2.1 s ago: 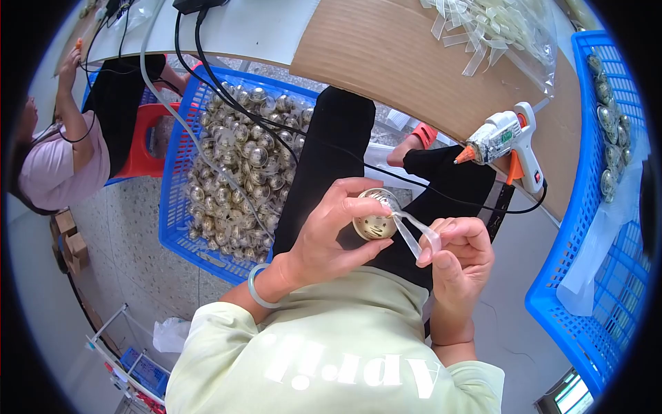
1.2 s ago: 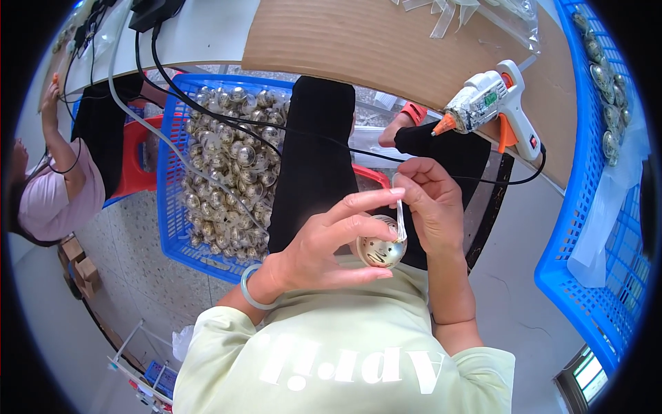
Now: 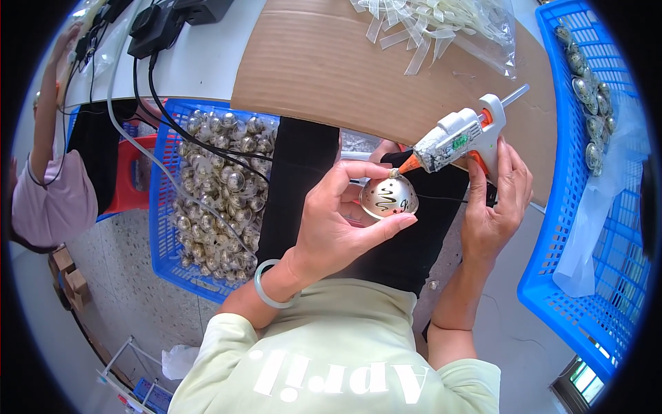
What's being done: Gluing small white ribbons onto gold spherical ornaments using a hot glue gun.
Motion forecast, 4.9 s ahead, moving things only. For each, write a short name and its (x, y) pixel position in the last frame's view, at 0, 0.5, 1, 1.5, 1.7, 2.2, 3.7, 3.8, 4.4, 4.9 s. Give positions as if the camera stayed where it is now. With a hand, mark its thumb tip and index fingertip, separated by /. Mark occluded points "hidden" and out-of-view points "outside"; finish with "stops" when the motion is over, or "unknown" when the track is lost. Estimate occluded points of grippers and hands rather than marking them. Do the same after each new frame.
gold spherical ornament with ribbon loop: (389, 199) (390, 198) (389, 198) (384, 205) (382, 224) (262, 240) (271, 253) (266, 255) (290, 263) (329, 270)
small white ribbon bow: hidden hidden hidden hidden hidden hidden outside outside (308, 295) (344, 260)
left hand: (405, 221)/(384, 171) (408, 220)/(385, 171) (408, 220)/(385, 170) (401, 229)/(380, 178) (396, 255)/(385, 200) (273, 258)/(247, 218) (279, 268)/(260, 227) (276, 270)/(254, 229) (305, 289)/(286, 246) (341, 296)/(331, 256)
right hand: (473, 164)/(495, 138) (470, 164)/(495, 140) (471, 165)/(495, 141) (472, 166)/(493, 141) (472, 167)/(495, 139) outside outside outside (326, 295)/(315, 293) (353, 263)/(358, 233)

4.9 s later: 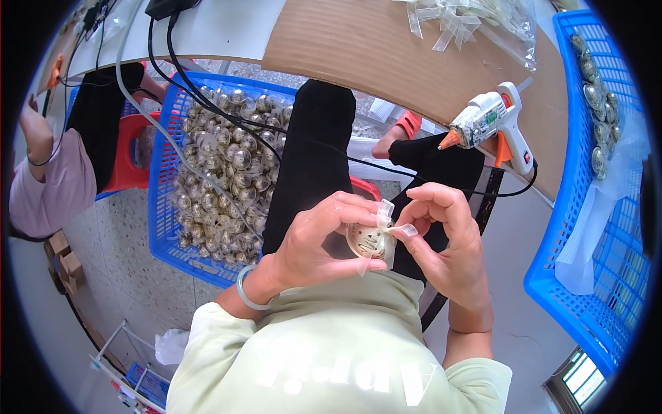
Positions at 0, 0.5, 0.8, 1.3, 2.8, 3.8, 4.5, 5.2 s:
gold spherical ornament with ribbon loop: (370, 238) (359, 230) (352, 227) (340, 224) hidden hidden hidden hidden
gold spherical ornament with ribbon loop: hidden hidden hidden hidden hidden hidden (291, 240) (333, 214)
small white ribbon bow: (391, 226) (372, 216) (366, 212) (354, 209) hidden hidden hidden hidden
left hand: (379, 268)/(377, 220) (367, 260)/(361, 212) (361, 256)/(351, 208) (354, 251)/(339, 204) (362, 192)/(366, 185) (355, 231)/(359, 225) (314, 275)/(276, 191) (352, 242)/(326, 173)
right hand: (398, 230)/(410, 194) (399, 240)/(404, 227) (397, 247)/(367, 226) (382, 237)/(352, 218) (527, 347)/(547, 296) unknown

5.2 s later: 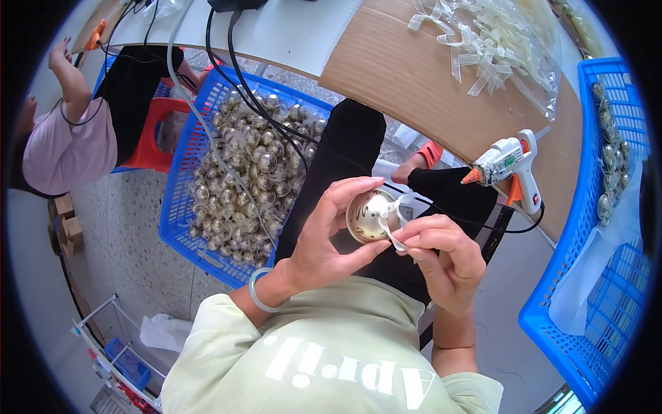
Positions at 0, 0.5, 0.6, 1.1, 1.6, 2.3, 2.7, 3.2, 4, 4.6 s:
gold spherical ornament with ribbon loop: (372, 216) (370, 219) (371, 220) (380, 232) (384, 239) (394, 256) (404, 258) (449, 201) (466, 199) (462, 196)
left hand: (380, 244)/(372, 182) (378, 248)/(374, 194) (379, 250)/(375, 199) (389, 254)/(395, 217) (389, 269)/(393, 225) (397, 281)/(405, 237) (406, 290)/(416, 242) (459, 230)/(448, 177) (478, 223)/(464, 175) (479, 220)/(459, 172)
right hand: (401, 250)/(408, 239) (399, 268)/(407, 259) (401, 271)/(409, 264) (418, 274)/(422, 267) (445, 231)/(444, 225) (425, 211)/(421, 209) (413, 229)/(413, 223) (513, 188)/(538, 167) stops

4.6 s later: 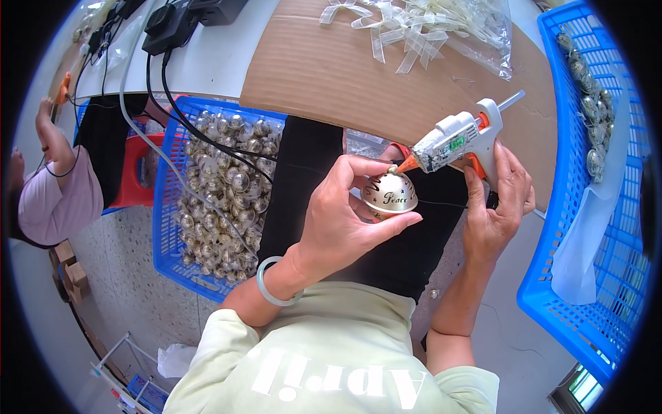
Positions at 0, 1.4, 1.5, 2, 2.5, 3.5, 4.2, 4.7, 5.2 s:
gold spherical ornament with ribbon loop: (389, 195) (387, 195) (386, 195) (376, 201) (206, 214) (245, 233) (256, 235) (253, 238) (290, 250)
small white ribbon bow: hidden hidden hidden hidden hidden hidden outside (492, 115) (306, 256)
left hand: (415, 219)/(382, 167) (413, 219)/(380, 169) (408, 221)/(379, 170) (396, 227)/(370, 175) (183, 233)/(203, 186) (261, 253)/(239, 209) (271, 255)/(248, 211) (280, 267)/(238, 218) (320, 274)/(281, 231)
right hand: (467, 169)/(492, 144) (466, 172)/(492, 148) (467, 172)/(491, 148) (462, 172)/(484, 146) (464, 145)/(486, 100) outside outside (472, 146)/(458, 101) (303, 269)/(307, 259)

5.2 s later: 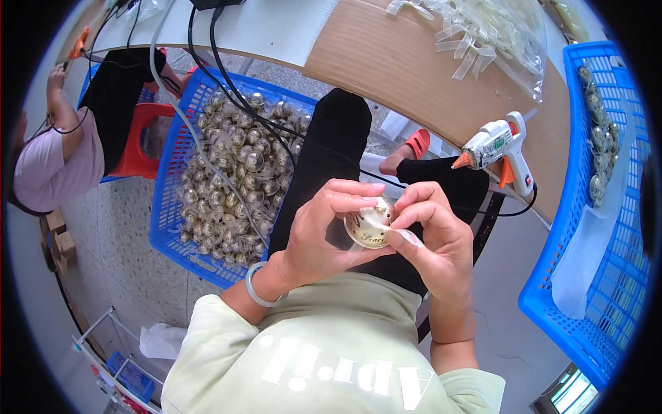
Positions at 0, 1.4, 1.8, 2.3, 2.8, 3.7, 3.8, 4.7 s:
gold spherical ornament with ribbon loop: (370, 221) (366, 222) (362, 221) (337, 212) hidden hidden hidden hidden
gold spherical ornament with ribbon loop: hidden hidden hidden hidden hidden (631, 145) hidden (323, 246)
small white ribbon bow: (391, 228) (375, 211) (370, 210) (345, 195) hidden hidden hidden hidden
left hand: (391, 249)/(373, 199) (381, 245)/(367, 200) (378, 242)/(363, 198) (351, 237)/(330, 192) (203, 209)/(203, 207) (211, 178)/(205, 160) (229, 185)/(219, 166) (314, 253)/(325, 191)
right hand: (384, 241)/(393, 230) (394, 236)/(378, 219) (387, 233)/(373, 216) (480, 236)/(498, 216) (609, 134)/(611, 130) unknown

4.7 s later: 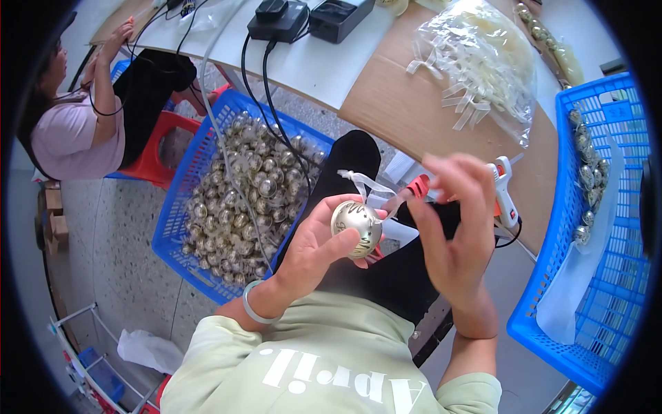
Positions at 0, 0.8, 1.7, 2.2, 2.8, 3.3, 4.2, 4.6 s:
gold spherical ornament with ribbon loop: (356, 228) (383, 239) (387, 247) (395, 261) (410, 226) (444, 199) (447, 201) (449, 203)
white and orange hot glue gun: (496, 183) (496, 183) (496, 183) (496, 183) (496, 183) (482, 176) stops
left hand: (353, 227)/(358, 193) (394, 255)/(395, 218) (388, 254)/(393, 231) (393, 285)/(406, 249) (417, 248)/(418, 210) (457, 215)/(446, 183) (458, 218)/(449, 186) (459, 222)/(452, 186)
right hand: (420, 197)/(431, 157) (412, 266)/(420, 259) (434, 254)/(438, 248) (432, 232)/(430, 224) (466, 216)/(475, 205) (492, 193)/(511, 178) (494, 196)/(512, 183) (495, 197)/(513, 184)

